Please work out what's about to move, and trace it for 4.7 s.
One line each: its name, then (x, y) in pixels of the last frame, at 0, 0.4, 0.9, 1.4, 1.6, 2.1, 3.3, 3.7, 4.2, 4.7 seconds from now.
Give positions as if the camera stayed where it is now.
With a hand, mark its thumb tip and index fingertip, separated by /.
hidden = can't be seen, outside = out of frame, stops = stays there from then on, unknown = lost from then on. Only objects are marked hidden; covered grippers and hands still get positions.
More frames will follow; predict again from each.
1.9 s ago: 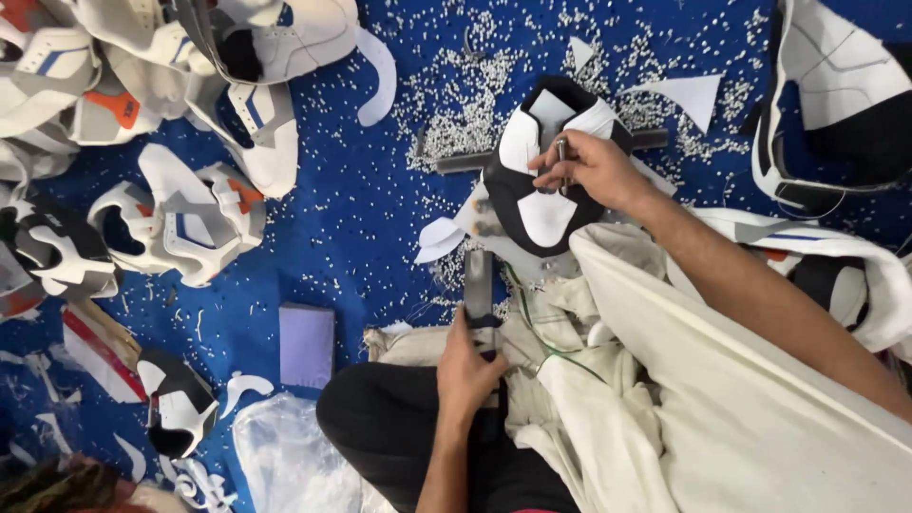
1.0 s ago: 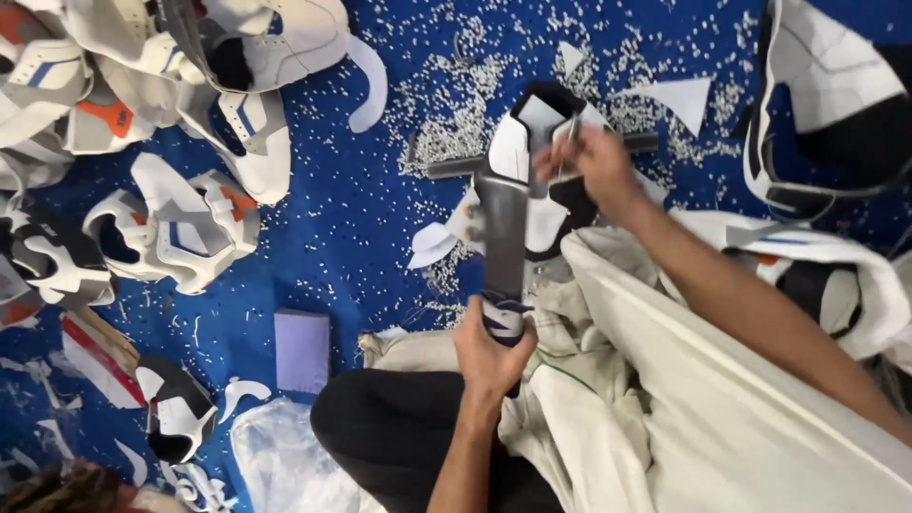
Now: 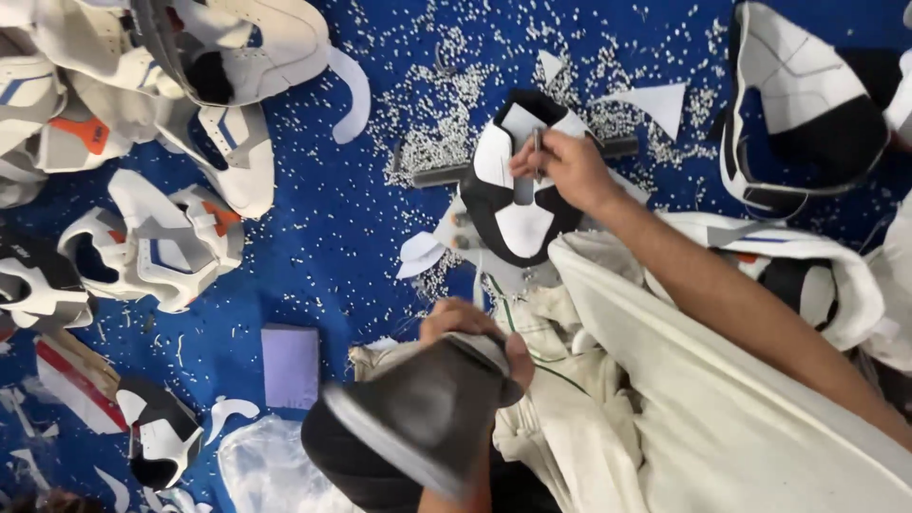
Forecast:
flat metal striking bar with wrapped handle: (435, 399) (486, 266) (493, 257) (480, 253) (459, 388) (433, 278) (481, 267) (480, 256) (482, 245) (489, 242)
thin metal hole punch: (539, 152) (547, 138) (546, 120) (560, 105) (551, 136) (512, 160) (509, 166) hidden hidden hidden
left hand: (521, 327)/(453, 315) (533, 301)/(496, 293) (530, 299)/(494, 288) (526, 302)/(489, 286) (523, 310)/(484, 295) (486, 315)/(455, 317) (503, 309)/(474, 303) (500, 304)/(475, 296) (503, 291)/(473, 280) (508, 288)/(478, 281)
right hand: (535, 152)/(526, 159) (543, 129)/(536, 141) (545, 111)/(537, 122) (559, 95)/(550, 107) (549, 130)/(540, 135) (512, 150)/(508, 149) (503, 176)/(493, 171) (505, 183)/(487, 176) (501, 174)/(487, 171) (499, 162)/(488, 154)

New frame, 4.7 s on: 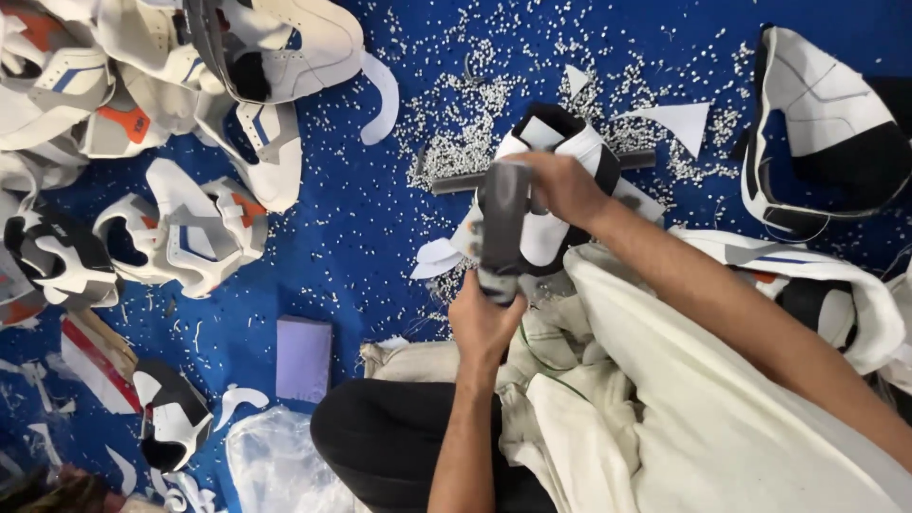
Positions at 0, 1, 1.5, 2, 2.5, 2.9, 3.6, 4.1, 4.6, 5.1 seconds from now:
flat metal striking bar with wrapped handle: (502, 242) (485, 354) (485, 354) (485, 354) (485, 354) (485, 354) (472, 320) (509, 278) (432, 431) (425, 386)
thin metal hole punch: hidden (744, 141) hidden hidden hidden (570, 162) (539, 186) (553, 191) (537, 183) (551, 163)
black and white shoe upper: (824, 131) (824, 131) (745, 87) (515, 138) (535, 182) stops
left hand: (520, 288)/(491, 281) (466, 268)/(434, 250) (387, 146)/(375, 133) (457, 155)/(448, 134) (512, 270)/(523, 239) (540, 287)/(542, 251) (513, 393)/(453, 325) (534, 326)/(506, 309) (518, 352)/(477, 333) (519, 327)/(466, 315)
right hand: (513, 165)/(502, 157) (712, 155)/(701, 140) (729, 174)/(729, 147) (564, 137)/(577, 68) (591, 234)/(558, 208) (563, 178)/(554, 174) (539, 194)/(535, 197) (548, 187)/(542, 177) (536, 192)/(525, 192) (547, 171)/(537, 174)

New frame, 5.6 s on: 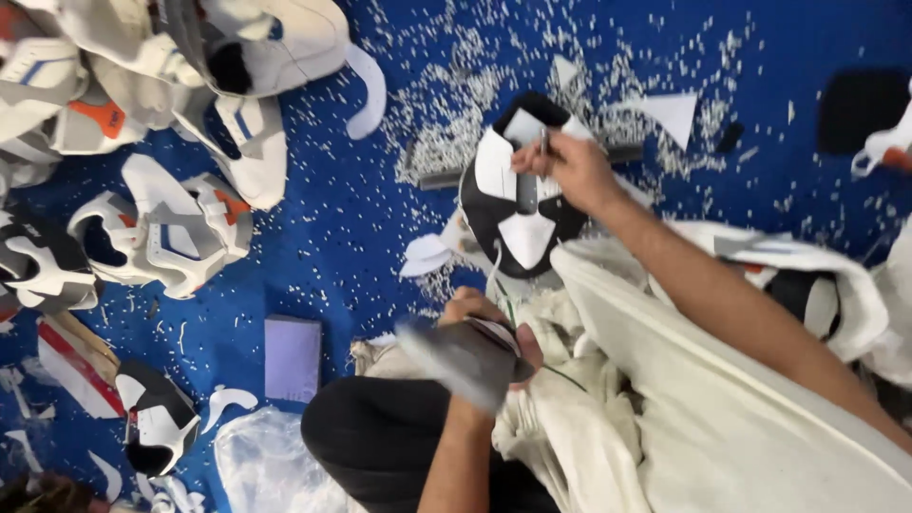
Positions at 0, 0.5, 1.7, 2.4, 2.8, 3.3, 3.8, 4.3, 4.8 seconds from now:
flat metal striking bar with wrapped handle: (463, 359) (459, 367) (378, 376) (414, 475) (467, 282) (471, 264) (462, 262) (455, 265) (453, 288)
thin metal hole punch: (544, 150) (550, 138) (506, 176) (509, 172) (511, 167) (513, 151) (517, 133) (517, 124) (539, 122)
left hand: (527, 318)/(492, 303) (529, 319)/(492, 301) (495, 393)/(444, 372) (503, 381)/(451, 365) (503, 331)/(474, 322) (505, 316)/(475, 306) (503, 316)/(474, 307) (499, 323)/(468, 311) (485, 335)/(459, 320)
right hand: (538, 157)/(532, 161) (545, 141)/(538, 145) (499, 182)/(494, 185) (501, 174)/(495, 178) (502, 173)/(496, 176) (503, 157)/(501, 163) (509, 136)/(503, 143) (506, 130)/(504, 141) (539, 123)/(535, 133)

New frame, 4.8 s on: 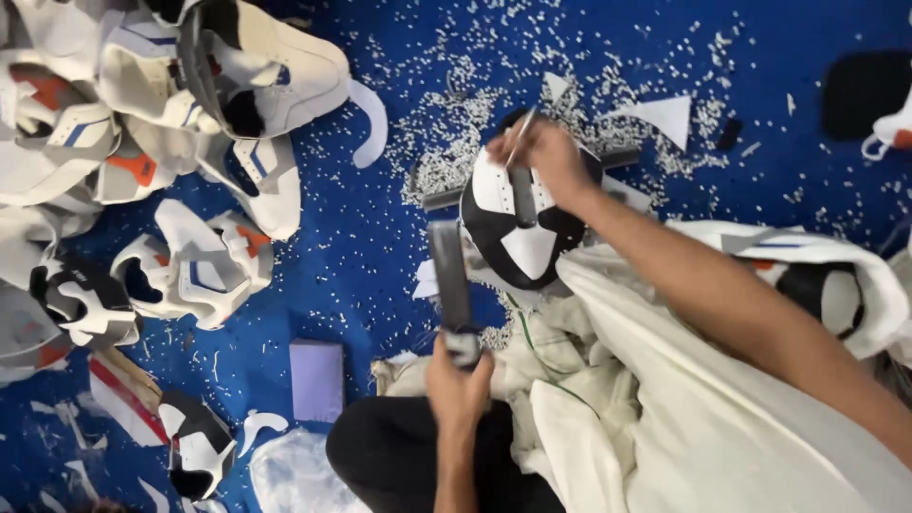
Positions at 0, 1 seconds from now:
flat metal striking bar with wrapped handle: (455, 302) (496, 365)
left hand: (489, 345)/(463, 333) (421, 264)/(418, 258)
right hand: (522, 138)/(519, 148) outside

